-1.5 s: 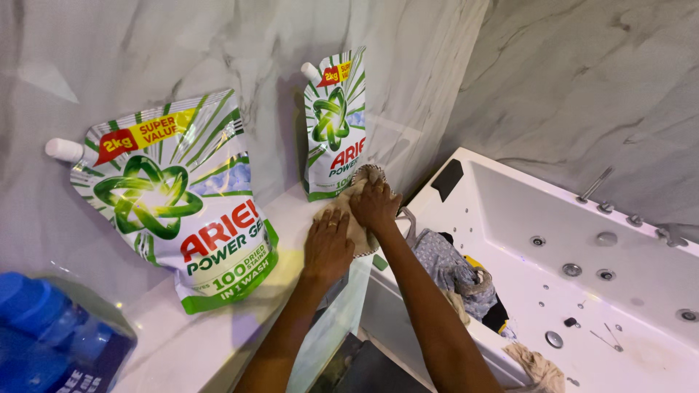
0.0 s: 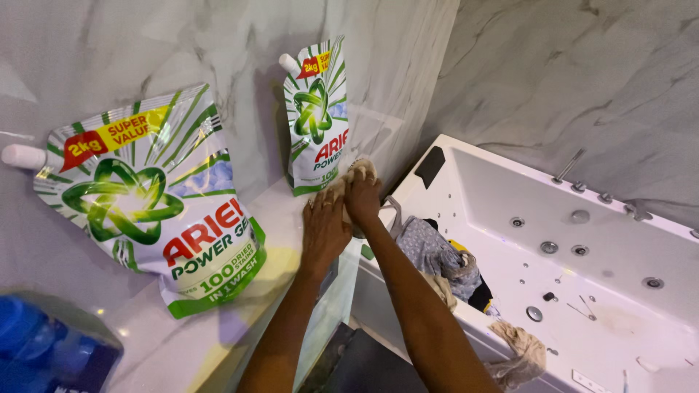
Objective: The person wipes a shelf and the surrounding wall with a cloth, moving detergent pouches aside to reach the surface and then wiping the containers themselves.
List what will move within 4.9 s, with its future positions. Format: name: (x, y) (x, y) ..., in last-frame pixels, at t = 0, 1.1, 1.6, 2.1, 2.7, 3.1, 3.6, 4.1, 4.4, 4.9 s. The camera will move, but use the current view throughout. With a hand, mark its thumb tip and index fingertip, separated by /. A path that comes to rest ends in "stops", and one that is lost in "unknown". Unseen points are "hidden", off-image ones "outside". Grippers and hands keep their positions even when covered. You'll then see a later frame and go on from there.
beige cloth with checkered trim: (349, 191) (335, 238) (307, 276) (273, 334) (271, 312) (260, 313) (334, 243) (331, 237) stops
left hand: (341, 222)/(339, 193) (332, 264)/(330, 241) (305, 309)/(302, 288) (276, 361)/(268, 335) (256, 370)/(253, 341) (254, 370)/(237, 334) (223, 391)/(196, 362) (299, 312)/(268, 284) (295, 313)/(267, 285) (278, 335)/(254, 317)
right hand: (345, 183)/(355, 170) (344, 248)/(344, 240) (316, 291)/(324, 267) (275, 351)/(278, 317) (298, 300)/(298, 276) (284, 315)/(272, 292) (336, 230)/(334, 215) (300, 252)/(316, 211) (302, 247)/(317, 211) (302, 242)/(315, 209)

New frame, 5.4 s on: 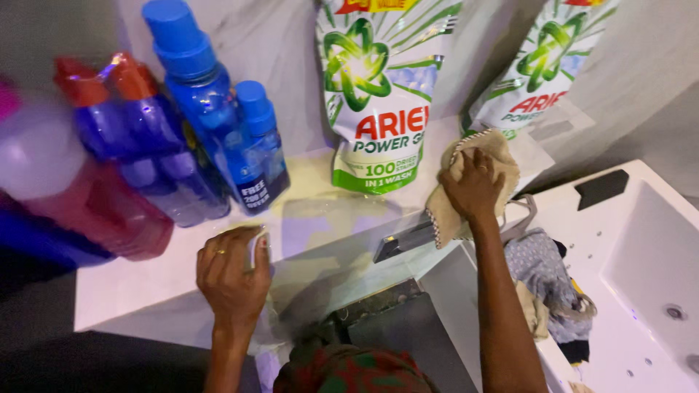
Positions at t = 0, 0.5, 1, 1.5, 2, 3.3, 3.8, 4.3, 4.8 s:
beige cloth with checkered trim: (470, 183) (471, 182) (469, 181) (467, 181) (460, 184) (507, 158) (492, 165) (477, 166) (485, 164)
Ariel detergent pouch: (537, 71) (537, 71) (537, 71) (537, 71) (537, 71) (520, 83) (501, 73) (492, 71) (486, 69)
left hand: (261, 239)/(255, 229) (271, 280)/(249, 254) (360, 267)/(347, 229) (378, 178)/(325, 126) (356, 110)/(346, 96) (374, 134)/(350, 106) (381, 130)/(358, 106) (380, 126)/(356, 106) (360, 127)/(342, 113)
right hand: (441, 175)/(463, 151) (440, 176)/(463, 155) (440, 175)/(461, 153) (438, 171)/(460, 149) (442, 168)/(458, 149) (546, 113)/(520, 112) (524, 113)/(508, 115) (501, 116)/(498, 112) (498, 114)/(489, 110)

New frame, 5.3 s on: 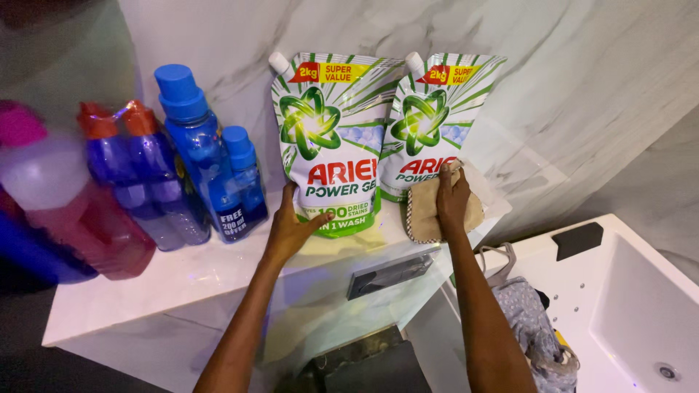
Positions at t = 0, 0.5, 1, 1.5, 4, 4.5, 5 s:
beige cloth with checkered trim: (439, 207) (431, 219) (404, 239) (378, 242) outside outside outside
left hand: (331, 217)/(302, 183) (327, 215)/(301, 186) (323, 201)/(297, 179) (320, 200)/(298, 183) unknown
right hand: (442, 169)/(441, 170) (427, 202)/(431, 203) (401, 218)/(408, 220) (380, 220)/(384, 209) outside outside outside

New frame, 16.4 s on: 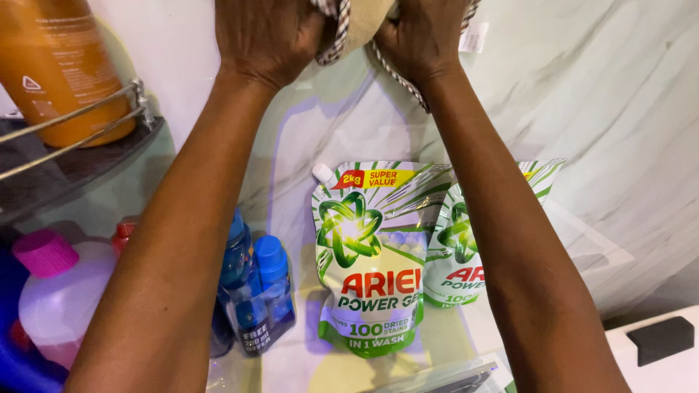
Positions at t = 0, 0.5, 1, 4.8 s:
beige cloth with checkered trim: hidden (376, 22) (404, 36) (355, 86)

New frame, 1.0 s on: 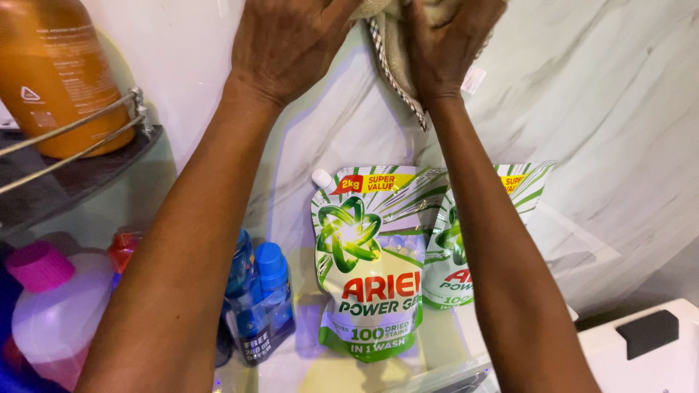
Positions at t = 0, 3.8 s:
beige cloth with checkered trim: (404, 38) (354, 89)
right hand: outside (354, 136)/(326, 136)

